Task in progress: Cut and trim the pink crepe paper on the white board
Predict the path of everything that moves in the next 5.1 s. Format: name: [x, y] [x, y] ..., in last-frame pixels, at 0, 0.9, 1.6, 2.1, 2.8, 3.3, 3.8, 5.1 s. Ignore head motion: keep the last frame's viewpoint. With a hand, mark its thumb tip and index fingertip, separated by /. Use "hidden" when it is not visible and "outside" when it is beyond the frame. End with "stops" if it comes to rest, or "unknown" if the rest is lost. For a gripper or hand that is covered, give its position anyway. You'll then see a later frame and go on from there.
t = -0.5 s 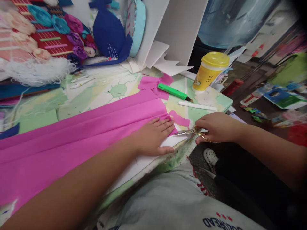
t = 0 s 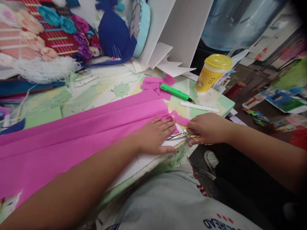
gold-handled scissors: [186, 134] [181, 134] [188, 132] [192, 135] [194, 134] [187, 135] [180, 136] [172, 135]
large pink crepe paper sheet: [85, 135] [85, 135] [82, 136] [83, 139] [86, 139] [84, 139] [82, 139] [78, 137]
right hand: [189, 143]/[194, 133] [184, 143]/[189, 132] [192, 143]/[196, 134] [195, 146]/[197, 136] [195, 145]/[198, 137] [190, 146]/[196, 137] [182, 147]/[189, 137] [174, 149]/[179, 134]

